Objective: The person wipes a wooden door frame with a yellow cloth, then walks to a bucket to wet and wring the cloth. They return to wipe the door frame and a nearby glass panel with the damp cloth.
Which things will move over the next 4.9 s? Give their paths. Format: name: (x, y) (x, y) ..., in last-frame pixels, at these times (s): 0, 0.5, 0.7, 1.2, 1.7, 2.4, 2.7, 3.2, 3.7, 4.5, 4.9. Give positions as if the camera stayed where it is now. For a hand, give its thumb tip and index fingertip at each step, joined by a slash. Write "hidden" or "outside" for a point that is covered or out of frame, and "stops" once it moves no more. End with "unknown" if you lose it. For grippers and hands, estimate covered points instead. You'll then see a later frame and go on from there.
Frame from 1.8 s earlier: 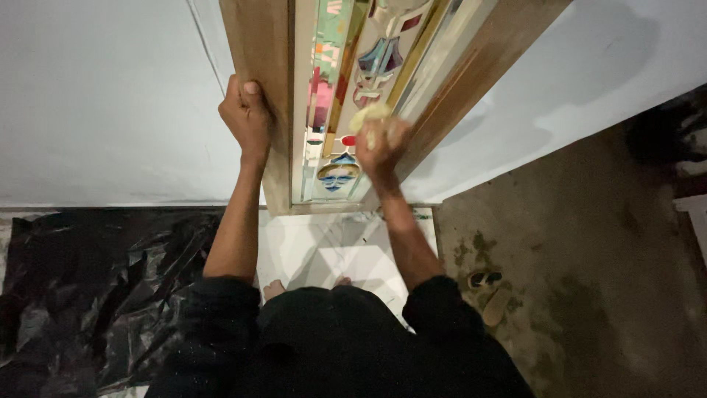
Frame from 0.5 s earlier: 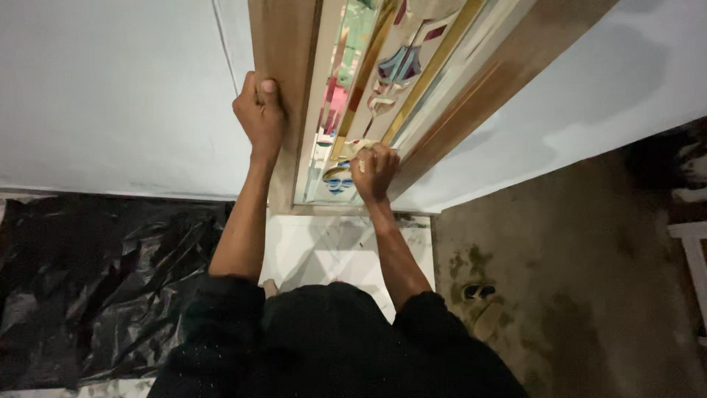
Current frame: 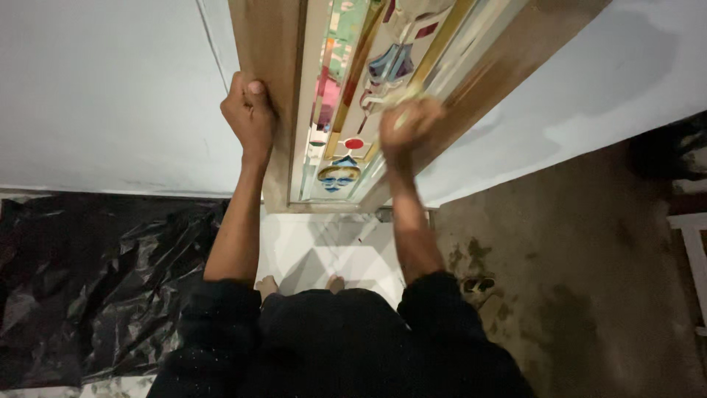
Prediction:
yellow cloth: (402, 103) (428, 69) (393, 106) (382, 75) (357, 111) (356, 111) (346, 124) (339, 170) (343, 187) (338, 180) (339, 167)
left hand: (256, 80)/(260, 90) (254, 78)/(259, 90) (254, 79)/(259, 92) (255, 80)/(260, 88) (255, 80)/(259, 88) (254, 77)/(257, 93) (257, 85)/(262, 89) (261, 134)/(255, 122) (344, 182)/(336, 153) (320, 168)/(310, 162) (314, 169)/(306, 156)
right hand: (397, 107)/(411, 102) (424, 82)/(437, 73) (391, 114)/(395, 108) (385, 78)/(389, 79) (352, 121)/(352, 119) (350, 121)/(351, 120) (344, 139)/(349, 125) (355, 183)/(350, 156) (353, 173)/(350, 154) (346, 186)/(355, 171) (369, 175)/(366, 157)

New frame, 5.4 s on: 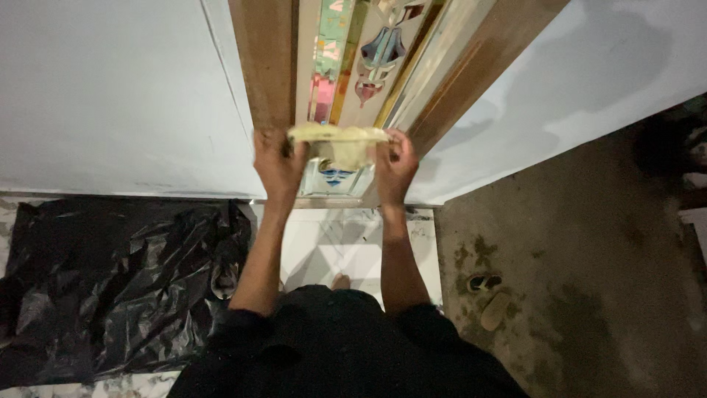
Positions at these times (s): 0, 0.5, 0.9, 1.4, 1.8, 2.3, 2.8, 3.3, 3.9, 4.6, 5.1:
yellow cloth: (340, 144) (285, 84) (297, 101) (289, 132) (287, 148) (321, 161) (400, 120) (438, 107) (416, 131) (387, 110) (352, 152)
left hand: (300, 139)/(291, 133) (244, 59)/(218, 36) (260, 80)/(260, 75) (259, 103)/(260, 94) (259, 130)/(263, 123) (295, 158)/(307, 154) (268, 72)/(258, 67) (265, 76)/(258, 78) stops
right hand: (380, 139)/(384, 129) (317, 99)/(332, 85) (324, 101)/(324, 87) (312, 142)/(312, 130) (313, 152)/(314, 139) (308, 171)/(319, 151) (399, 119)/(423, 112) (434, 96)/(461, 94) (401, 118)/(434, 112) (374, 107)/(399, 93) (346, 144)/(365, 131)

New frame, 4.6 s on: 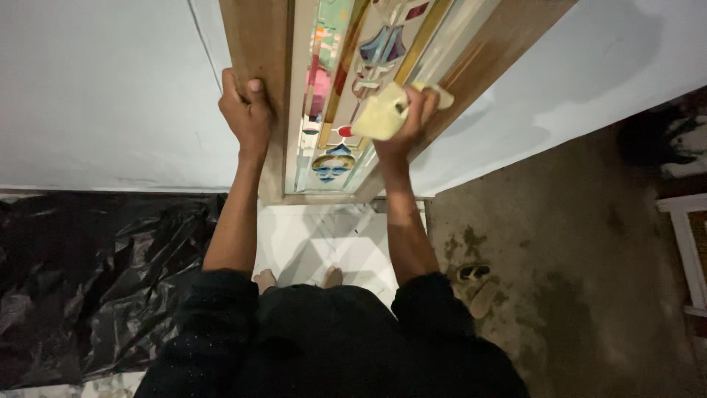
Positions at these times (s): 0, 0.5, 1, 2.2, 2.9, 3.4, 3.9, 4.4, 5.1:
yellow cloth: (387, 112) (349, 153) (327, 156) (186, 206) outside outside outside outside outside
left hand: (257, 78)/(251, 78) (257, 79)/(252, 80) (251, 80)/(249, 75) (172, 219)/(163, 198) outside outside outside outside outside
right hand: (373, 109)/(399, 95) (344, 145)/(364, 132) (322, 144)/(337, 134) (163, 228)/(166, 180) (37, 387)/(20, 378) outside outside outside outside

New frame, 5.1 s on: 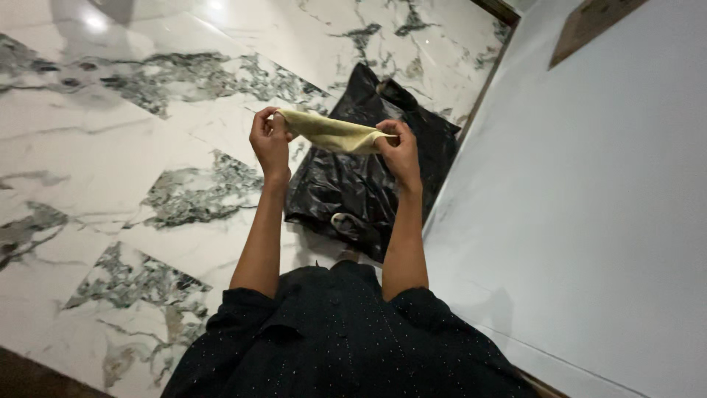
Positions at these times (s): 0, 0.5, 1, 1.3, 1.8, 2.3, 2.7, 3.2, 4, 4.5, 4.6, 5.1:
yellow cloth: (335, 134) (287, 186) (318, 188) (347, 183) (349, 184) (343, 196) (258, 192) (141, 183) outside outside outside outside
left hand: (277, 114)/(278, 110) (232, 166)/(232, 164) (271, 174)/(265, 174) (301, 173)/(295, 173) (308, 173)/(305, 173) (348, 181)/(340, 179) (239, 183)/(232, 188) (105, 172)/(97, 174) outside outside outside outside
right hand: (376, 134)/(378, 128) (334, 177)/(334, 174) (383, 177)/(379, 166) (392, 185)/(401, 179) (401, 180)/(408, 174) (349, 195)/(353, 181) (272, 180)/(270, 173) (164, 172)/(148, 157) outside outside outside outside

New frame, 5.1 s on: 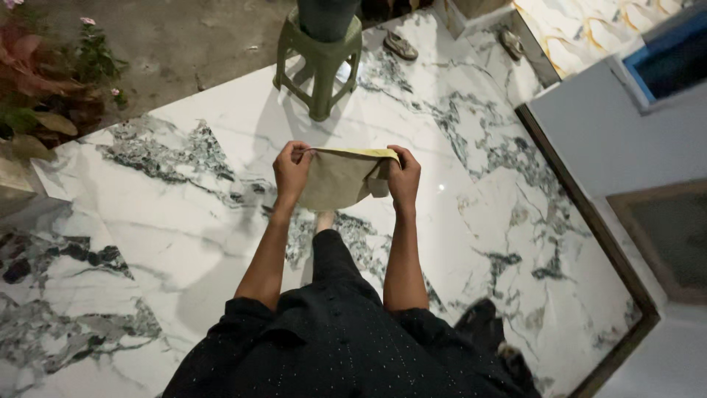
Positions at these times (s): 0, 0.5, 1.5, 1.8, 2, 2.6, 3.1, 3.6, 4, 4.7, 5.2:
yellow cloth: (346, 174) outside outside outside outside outside outside outside outside outside outside
left hand: (312, 151)/(306, 150) (353, 20)/(350, 17) outside outside outside outside outside outside outside outside outside
right hand: (392, 159)/(388, 148) (355, 31)/(354, 14) outside outside outside outside outside outside outside outside outside

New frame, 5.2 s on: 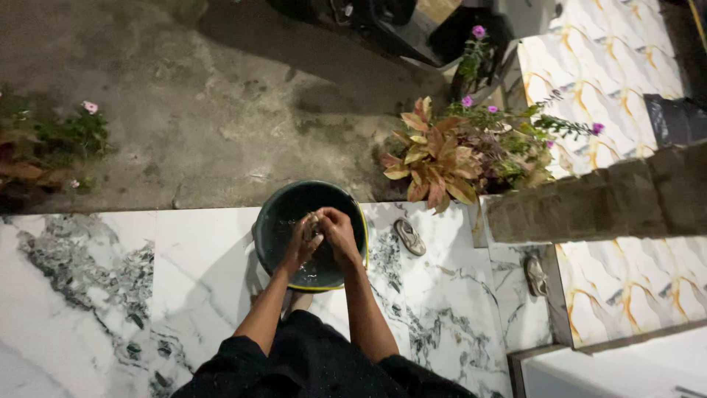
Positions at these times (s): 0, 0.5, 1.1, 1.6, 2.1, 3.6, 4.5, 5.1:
yellow cloth: (314, 226) (330, 227) (321, 216) (318, 220) (329, 218) (326, 218) (328, 221) (328, 224)
left hand: (320, 237)/(315, 214) (315, 228)/(316, 215) (310, 222)/(317, 199) (309, 226)/(317, 201) (323, 228)/(324, 200) (323, 229)/(321, 206) (329, 223)/(325, 217) (328, 228)/(324, 223)
right hand: (321, 214)/(316, 215) (360, 206)/(357, 206) (324, 236)/(338, 205) (317, 242)/(322, 225) (335, 232)/(341, 218) (321, 234)/(329, 202) (316, 231)/(328, 211) (318, 228)/(325, 221)

